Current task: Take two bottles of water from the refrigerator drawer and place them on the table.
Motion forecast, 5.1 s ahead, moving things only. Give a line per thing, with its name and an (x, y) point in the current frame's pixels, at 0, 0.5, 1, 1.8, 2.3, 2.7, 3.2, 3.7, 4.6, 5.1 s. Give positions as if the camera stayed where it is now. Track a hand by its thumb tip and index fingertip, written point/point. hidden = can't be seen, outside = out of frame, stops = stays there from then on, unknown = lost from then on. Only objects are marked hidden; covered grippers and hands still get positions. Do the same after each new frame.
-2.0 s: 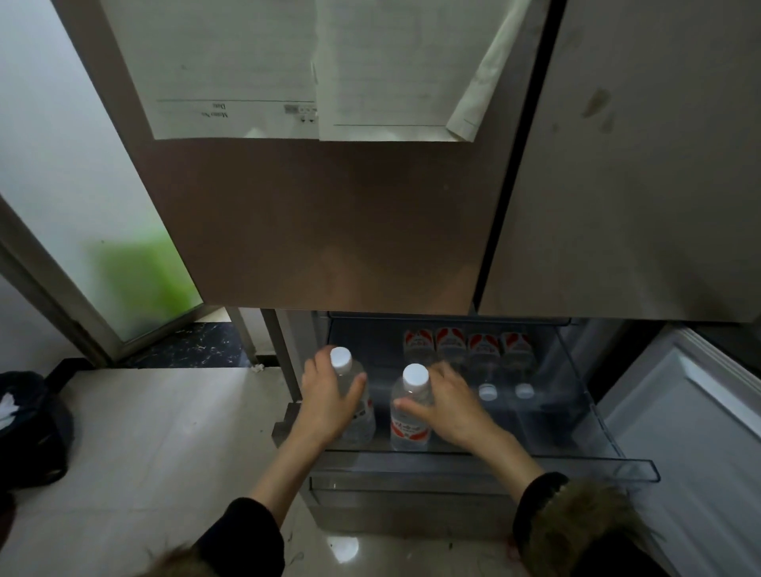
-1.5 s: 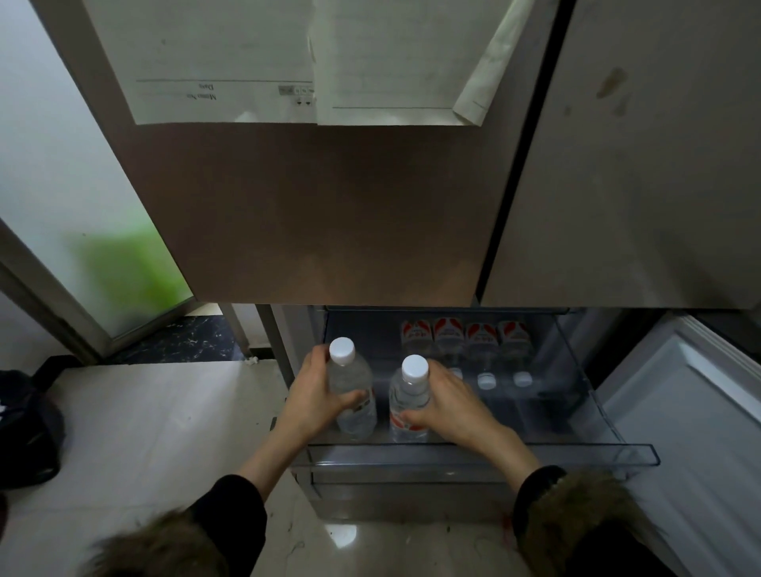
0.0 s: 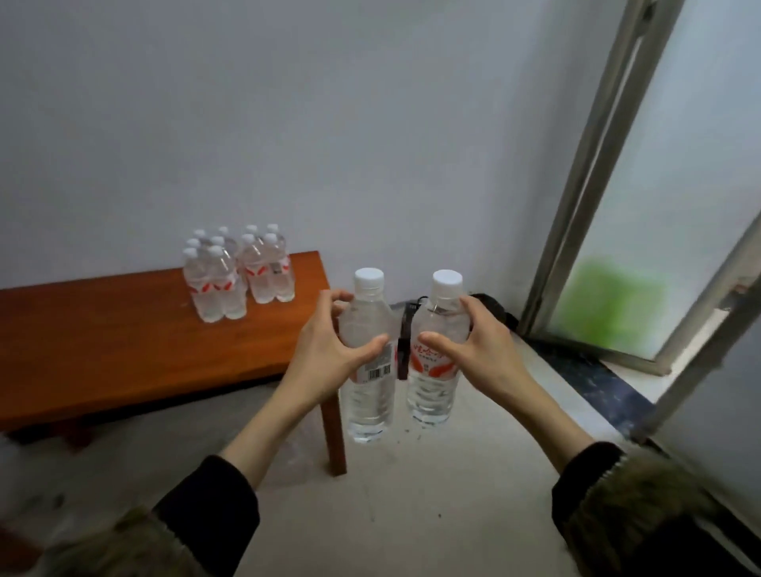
clear water bottle with red label: (369, 357) (257, 329) (251, 299) (258, 287) (256, 286) (253, 285) (253, 285) hidden hidden hidden
clear water bottle with red label: (438, 350) (307, 308) (290, 284) (276, 275) (272, 273) (271, 276) (271, 276) hidden hidden hidden
left hand: (388, 337)/(356, 293) (260, 302)/(239, 272) (255, 277)/(240, 258) (257, 270)/(253, 256) (253, 271)/(242, 251) (262, 268)/(256, 247) (386, 255)/(396, 224) (674, 404)/(713, 355) outside outside
right hand: (417, 334)/(438, 299) (287, 295)/(302, 272) (273, 272)/(289, 254) (266, 269)/(273, 257) (259, 267)/(273, 251) (273, 259)/(290, 242) (407, 267)/(437, 228) (755, 466)/outside outside outside

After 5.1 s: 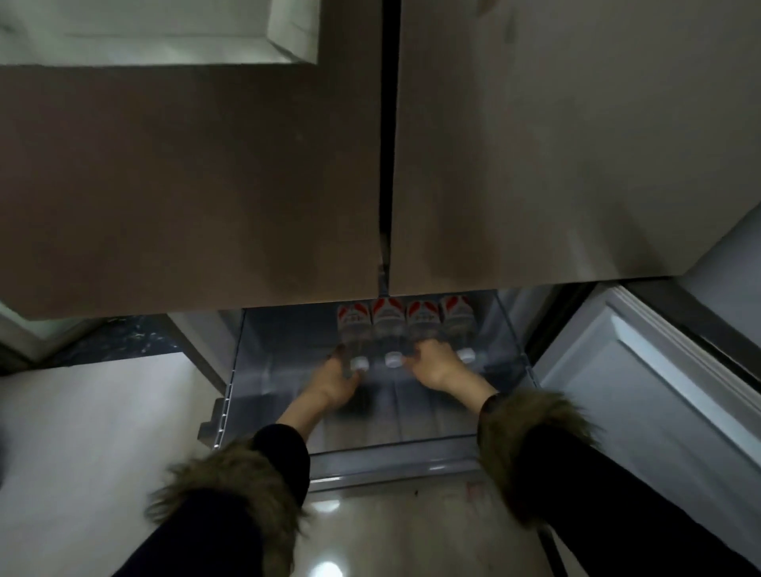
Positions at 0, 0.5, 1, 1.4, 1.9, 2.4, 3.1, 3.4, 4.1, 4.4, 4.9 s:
clear water bottle with red label: (356, 331) (356, 339) (339, 336) (325, 348) (334, 376) (327, 378) (183, 437) outside hidden hidden hidden
clear water bottle with red label: (390, 327) (389, 334) (400, 339) (409, 348) (411, 377) (405, 380) (369, 434) outside hidden hidden hidden
left hand: (362, 368)/(348, 345) (368, 365)/(364, 362) (349, 355)/(328, 360) (316, 338)/(292, 335) (347, 343)/(329, 324) (342, 390)/(316, 340) (206, 442)/(74, 363) outside unknown
right hand: (402, 356)/(409, 352) (384, 345)/(390, 346) (391, 365)/(405, 365) (421, 346)/(439, 329) (399, 372)/(413, 331) (392, 389)/(409, 344) (321, 434)/(362, 300) outside unknown

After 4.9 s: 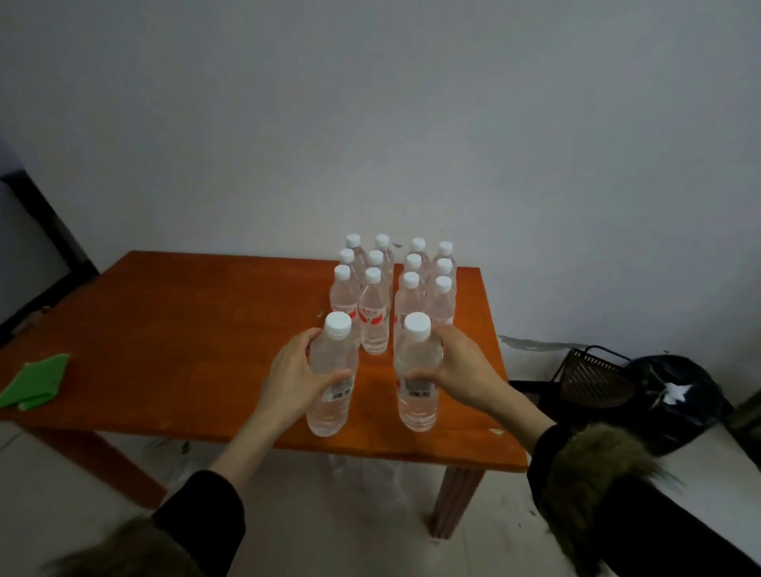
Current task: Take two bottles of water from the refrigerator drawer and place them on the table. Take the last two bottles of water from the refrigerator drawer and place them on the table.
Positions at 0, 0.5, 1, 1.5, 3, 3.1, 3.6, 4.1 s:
clear water bottle with red label: (332, 375) (333, 327) (335, 319) (332, 318) hidden hidden hidden hidden
clear water bottle with red label: (417, 372) (368, 331) (364, 320) (362, 320) hidden hidden hidden hidden
left hand: (353, 371)/(323, 327) (344, 328)/(333, 297) (343, 326)/(330, 298) (342, 333)/(326, 297) unknown
right hand: (402, 370)/(410, 333) (355, 333)/(371, 302) (355, 324)/(377, 298) (360, 325)/(385, 297) unknown

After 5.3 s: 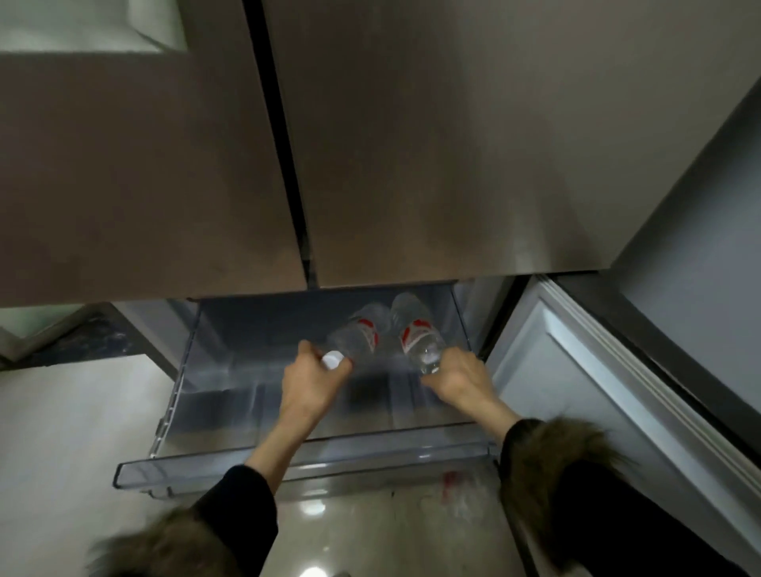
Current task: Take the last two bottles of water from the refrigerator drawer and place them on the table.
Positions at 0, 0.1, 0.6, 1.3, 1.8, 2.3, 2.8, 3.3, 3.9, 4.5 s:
clear water bottle with red label: (359, 335) (348, 342) (342, 379) (350, 382) (341, 382) (237, 401) hidden hidden hidden hidden
clear water bottle with red label: (417, 332) (415, 331) (427, 369) (417, 367) (410, 367) (386, 384) hidden hidden hidden hidden
left hand: (350, 355)/(324, 359) (341, 343)/(315, 345) (351, 332)/(322, 331) (362, 393)/(355, 337) (358, 390)/(342, 337) (272, 393)/(200, 307) unknown
right hand: (424, 374)/(444, 354) (420, 363)/(444, 338) (416, 325)/(430, 320) (399, 377)/(423, 329) (391, 370)/(429, 332) (353, 367)/(411, 280) unknown

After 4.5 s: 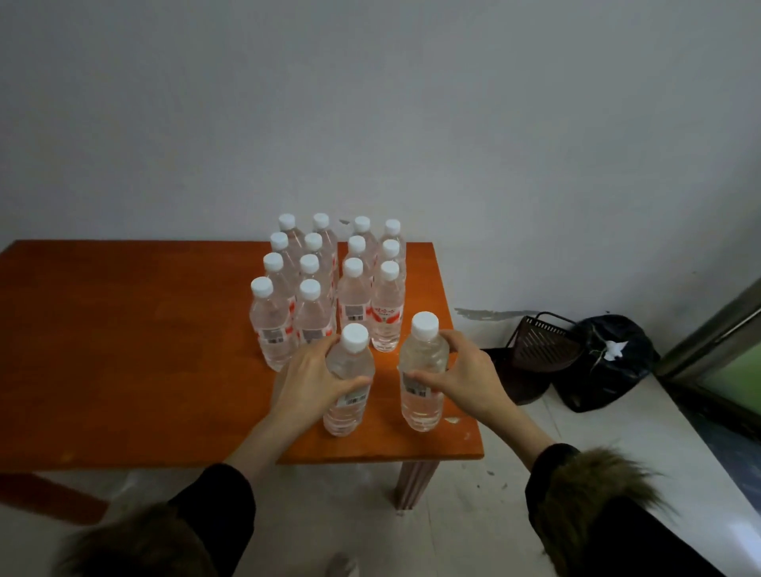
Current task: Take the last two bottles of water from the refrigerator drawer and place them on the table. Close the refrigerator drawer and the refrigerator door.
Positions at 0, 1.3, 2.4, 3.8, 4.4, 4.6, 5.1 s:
clear water bottle with red label: (348, 381) (351, 312) (355, 317) hidden hidden hidden hidden
clear water bottle with red label: (422, 372) (381, 312) (398, 313) hidden hidden hidden hidden
left hand: (374, 376)/(341, 330) (365, 324)/(347, 296) (627, 326)/(642, 229) unknown
right hand: (406, 371)/(430, 328) (378, 331)/(401, 301) (678, 366)/outside unknown

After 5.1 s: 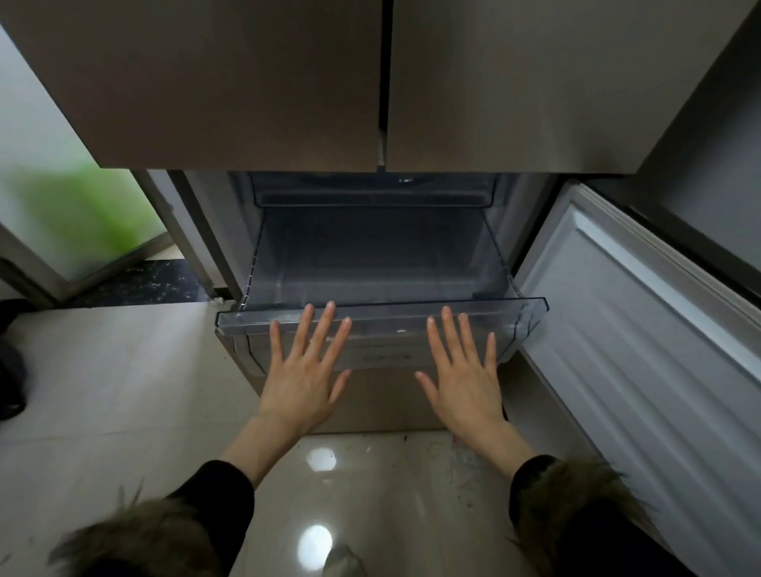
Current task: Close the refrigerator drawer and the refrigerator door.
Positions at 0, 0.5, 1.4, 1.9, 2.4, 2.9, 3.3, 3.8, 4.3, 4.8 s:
clear plastic refrigerator drawer: (380, 297) (374, 261) (377, 247) (375, 241) (356, 237) stops
brown refrigerator door with white lining: (654, 357) (654, 357) (654, 357) (654, 357) (654, 357) (654, 357) outside outside outside outside
left hand: (350, 368)/(342, 319) (353, 289)/(340, 242) (339, 273)/(325, 231) (342, 271)/(333, 228) (412, 312)/(412, 254) outside outside outside outside outside
right hand: (416, 386)/(437, 323) (403, 291)/(423, 243) (403, 273)/(422, 231) (396, 266)/(418, 226) (467, 327)/(504, 270) outside outside unknown

